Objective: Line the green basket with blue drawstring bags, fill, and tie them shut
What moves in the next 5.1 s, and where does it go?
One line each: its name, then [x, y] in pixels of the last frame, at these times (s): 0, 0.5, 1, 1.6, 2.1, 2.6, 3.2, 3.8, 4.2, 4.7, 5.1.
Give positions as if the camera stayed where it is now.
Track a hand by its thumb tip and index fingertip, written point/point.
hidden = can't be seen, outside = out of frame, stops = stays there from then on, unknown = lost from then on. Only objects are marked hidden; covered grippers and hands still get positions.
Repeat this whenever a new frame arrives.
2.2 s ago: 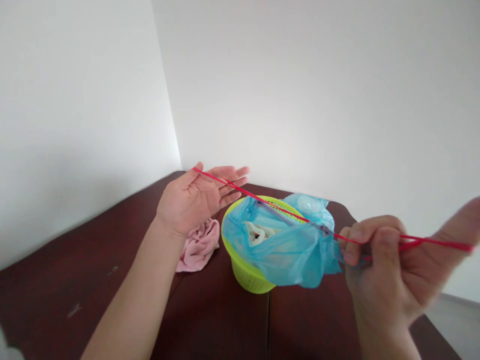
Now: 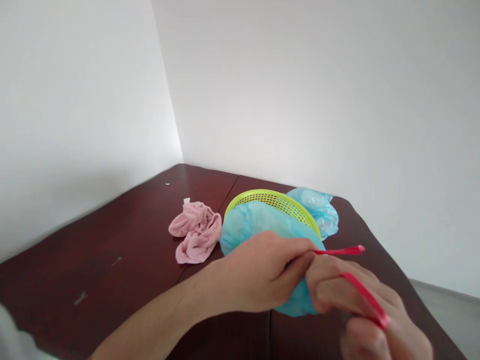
blue drawstring bag: [269, 230] [272, 232] [270, 231] [274, 230] [280, 267] [288, 272] [264, 224] [281, 264] [282, 267] [275, 266] [272, 262]
left hand: [323, 262]/[324, 283] [343, 328]/[332, 316] unknown
right hand: [357, 338]/[317, 320] [333, 300]/[305, 300] [312, 292]/[294, 295] [301, 288]/[283, 257] [318, 253]/[322, 244] [338, 249]/[333, 253] [308, 232]/[308, 221] [321, 219]/[308, 238] [357, 236]/[320, 246] [261, 290]/[298, 247] [285, 249]/[278, 238]

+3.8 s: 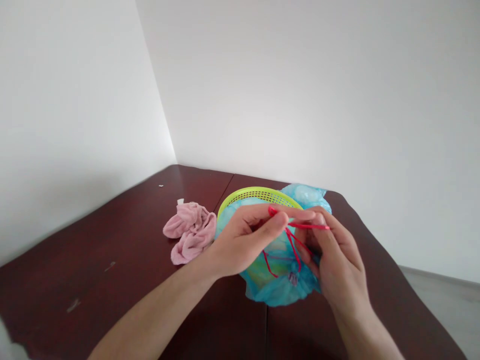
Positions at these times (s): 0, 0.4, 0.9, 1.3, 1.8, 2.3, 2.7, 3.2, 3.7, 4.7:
blue drawstring bag: [271, 258] [273, 261] [266, 261] [262, 257] [254, 217] [284, 238] [279, 246] [276, 239] [273, 230] [282, 233]
left hand: [294, 217]/[307, 227] [272, 187]/[299, 200] [266, 188]/[297, 215] [267, 212]/[291, 203] [294, 296]/[333, 294] [277, 267]/[277, 280] [273, 223]/[260, 251] [278, 226]/[274, 224] [282, 247]/[281, 198] [274, 243]/[277, 240]
right hand: [309, 213]/[298, 232] [342, 227]/[309, 239] [254, 284]/[288, 242] [276, 244]/[269, 233] [301, 252]/[296, 240] [342, 193]/[340, 202] [338, 193]/[341, 205] [334, 226]/[315, 206] [283, 223]/[285, 218] [288, 254]/[299, 217]

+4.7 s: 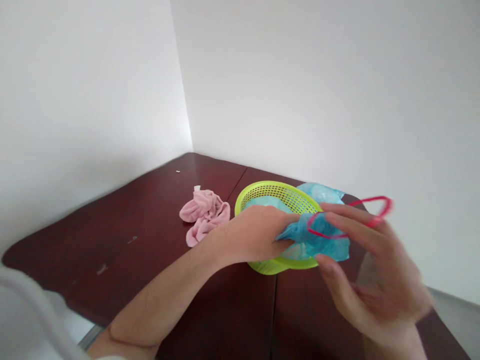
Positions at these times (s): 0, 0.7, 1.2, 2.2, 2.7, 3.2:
blue drawstring bag: [300, 232] [292, 234] [294, 234] [290, 167] [289, 150] [260, 188]
green plastic basket: [276, 228] [276, 228] [276, 228] [256, 245] [261, 237] [260, 242]
left hand: [291, 241]/[294, 238] [300, 233]/[305, 216] [305, 226]/[296, 218] [268, 229]/[263, 177] [242, 229]/[247, 224] [223, 182]/[232, 178]
right hand: [310, 254]/[329, 218] [284, 243]/[284, 235] [295, 229]/[306, 198] unknown

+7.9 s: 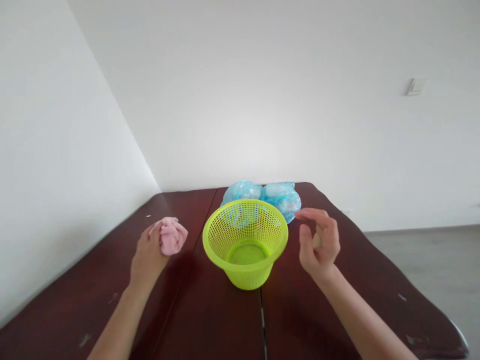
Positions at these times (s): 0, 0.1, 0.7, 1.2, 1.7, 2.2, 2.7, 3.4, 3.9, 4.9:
blue drawstring bag: [283, 201] [283, 201] [283, 201] [283, 201] [283, 201] [283, 201] [283, 201] [283, 201] [283, 201] [314, 235]
pink cloth: [185, 241] [182, 241] [182, 241] [175, 244] stops
right hand: [301, 230]/[303, 217] [307, 217]/[309, 210] [296, 231]/[295, 227] [289, 236]/[288, 232] [291, 236]/[289, 234] [291, 236]/[289, 234] [291, 236]/[290, 234] [291, 236]/[290, 234] [279, 236]/[276, 229] [309, 274]/[301, 258]

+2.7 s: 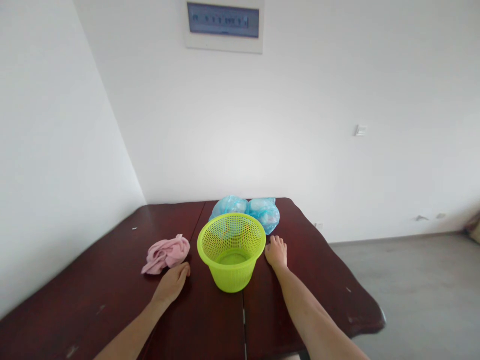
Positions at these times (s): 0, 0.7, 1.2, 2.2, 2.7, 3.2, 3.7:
blue drawstring bag: [264, 214] [264, 214] [264, 214] [288, 243] [290, 245] [270, 224] [244, 220]
green plastic basket: [232, 252] [232, 252] [232, 252] [232, 252] [234, 259] [236, 268] [234, 249]
left hand: [188, 267]/[187, 278] [191, 266]/[190, 275] [192, 267]/[190, 276] [202, 257]/[201, 263] unknown
right hand: [271, 245]/[270, 243] [271, 245]/[270, 243] [261, 245]/[258, 239] [283, 276]/[277, 263] [287, 256]/[296, 273] [253, 209]/[259, 212] [240, 204]/[241, 211]

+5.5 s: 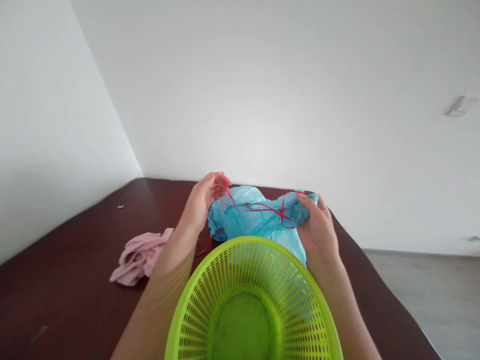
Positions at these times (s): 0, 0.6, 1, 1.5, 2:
blue drawstring bag: [266, 220] [271, 218] [260, 213] [269, 209] [269, 222]
left hand: [216, 173]/[227, 182] [249, 204]/[253, 199] [244, 198]/[252, 175] [220, 193]/[225, 158] [218, 204]/[234, 189]
right hand: [298, 195]/[308, 204] [304, 190]/[304, 194] [269, 212]/[270, 223] [290, 217]/[299, 190] [302, 216]/[302, 205]

